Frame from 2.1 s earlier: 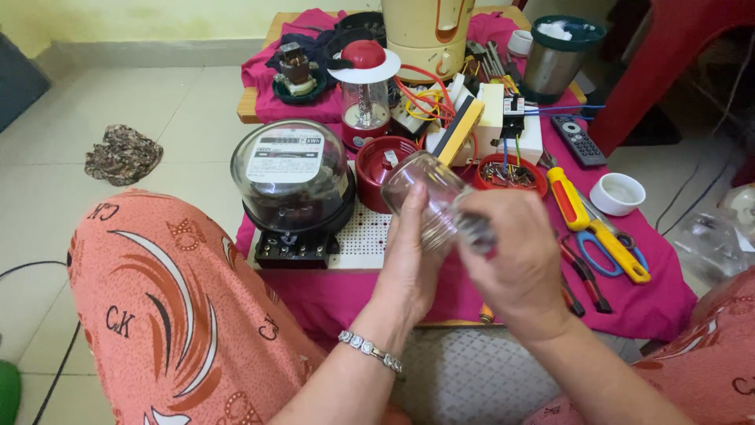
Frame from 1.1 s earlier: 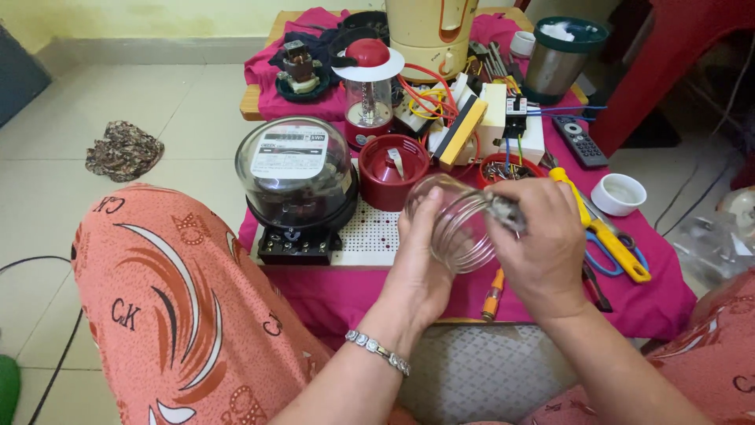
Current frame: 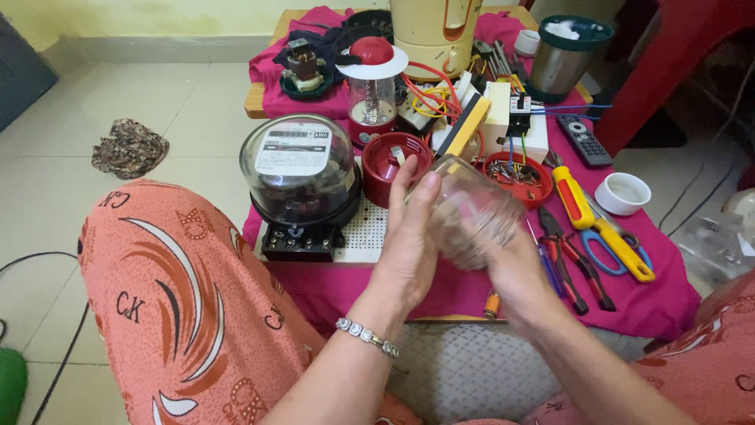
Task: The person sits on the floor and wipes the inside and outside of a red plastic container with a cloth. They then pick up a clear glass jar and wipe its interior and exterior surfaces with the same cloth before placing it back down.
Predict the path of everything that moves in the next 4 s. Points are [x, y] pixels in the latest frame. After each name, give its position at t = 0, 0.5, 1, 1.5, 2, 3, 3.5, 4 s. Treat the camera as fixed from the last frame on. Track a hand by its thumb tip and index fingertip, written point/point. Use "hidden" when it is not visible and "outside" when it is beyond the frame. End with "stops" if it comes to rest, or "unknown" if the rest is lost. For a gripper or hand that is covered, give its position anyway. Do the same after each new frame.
clear glass jar: [470, 210] [448, 212] [420, 202] [419, 204] [405, 211] [391, 205] [399, 209] [402, 210]
red plastic blender blade base: [393, 166] [393, 166] [393, 166] [393, 166] [393, 166] [460, 179] [474, 187] [479, 191]
small grey wiping cloth: [472, 240] [507, 213] [472, 278] [498, 248] stops
left hand: [436, 170]/[412, 154] [428, 176]/[409, 169] [385, 163]/[384, 173] [352, 188]/[407, 201] [338, 206]/[393, 208] [326, 204]/[380, 195] [340, 197]/[397, 189] [340, 194]/[398, 188]
right hand: [456, 212]/[457, 226] [474, 215]/[490, 215] [440, 246]/[441, 257] [495, 240]/[514, 203] [447, 203]/[439, 189] [513, 195]/[511, 196] [532, 192]/[515, 189] [531, 197]/[507, 195]

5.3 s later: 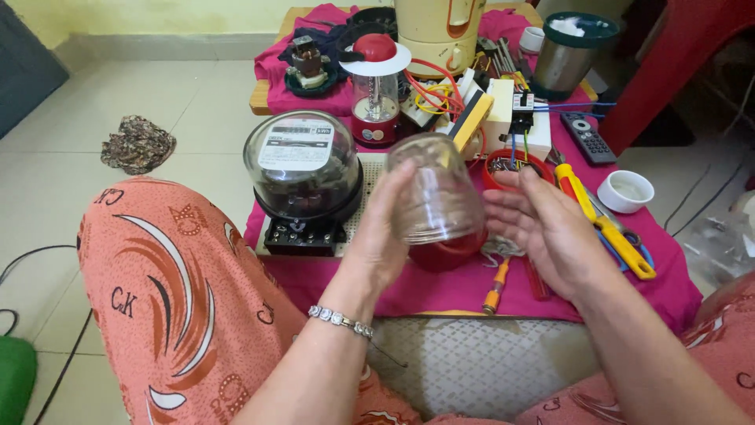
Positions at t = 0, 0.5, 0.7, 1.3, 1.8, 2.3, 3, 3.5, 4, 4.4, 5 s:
clear glass jar: [434, 189] [501, 212] [569, 184] [539, 173] [526, 172] [494, 202] [487, 199] [483, 196] [489, 203] [487, 213] [486, 215]
red plastic blender blade base: [448, 246] [448, 246] [448, 246] [436, 224] [422, 207] [423, 198] [429, 182] [425, 191] [447, 202] [454, 198] [438, 195]
left hand: [412, 157]/[415, 145] [425, 167]/[421, 153] [429, 195]/[386, 203] [404, 208]/[407, 215] [417, 200]/[371, 181] [432, 190]/[394, 160] [403, 179]/[413, 158] [406, 164]/[401, 161] [388, 167]/[421, 174] [403, 175]/[423, 170] [408, 175]/[427, 150]
right hand: [527, 169]/[498, 173] [550, 175]/[499, 174] [627, 161]/[554, 161] [594, 172]/[555, 169] [554, 179]/[541, 153] [495, 218]/[520, 158] [501, 197]/[519, 172] [487, 212]/[513, 160] [502, 231]/[517, 162] [517, 191]/[488, 191] [523, 181]/[483, 204]

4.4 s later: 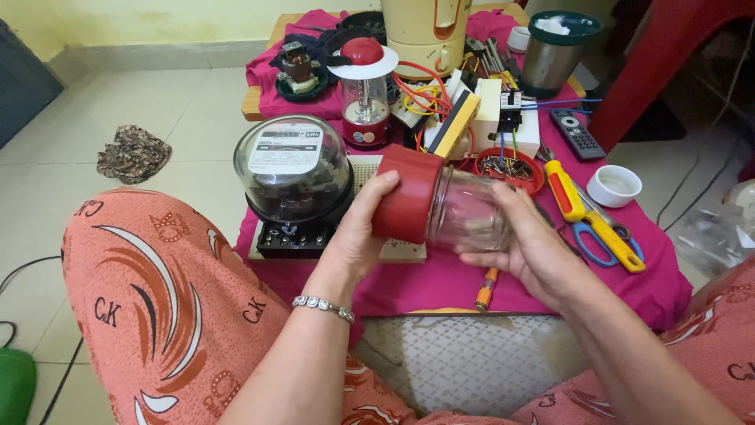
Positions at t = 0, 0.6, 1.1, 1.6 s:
left hand: [384, 177]/[406, 172] [388, 177]/[409, 152] stops
right hand: [496, 189]/[471, 191] [502, 179]/[466, 203] [499, 197]/[460, 236] [525, 175]/[455, 218]

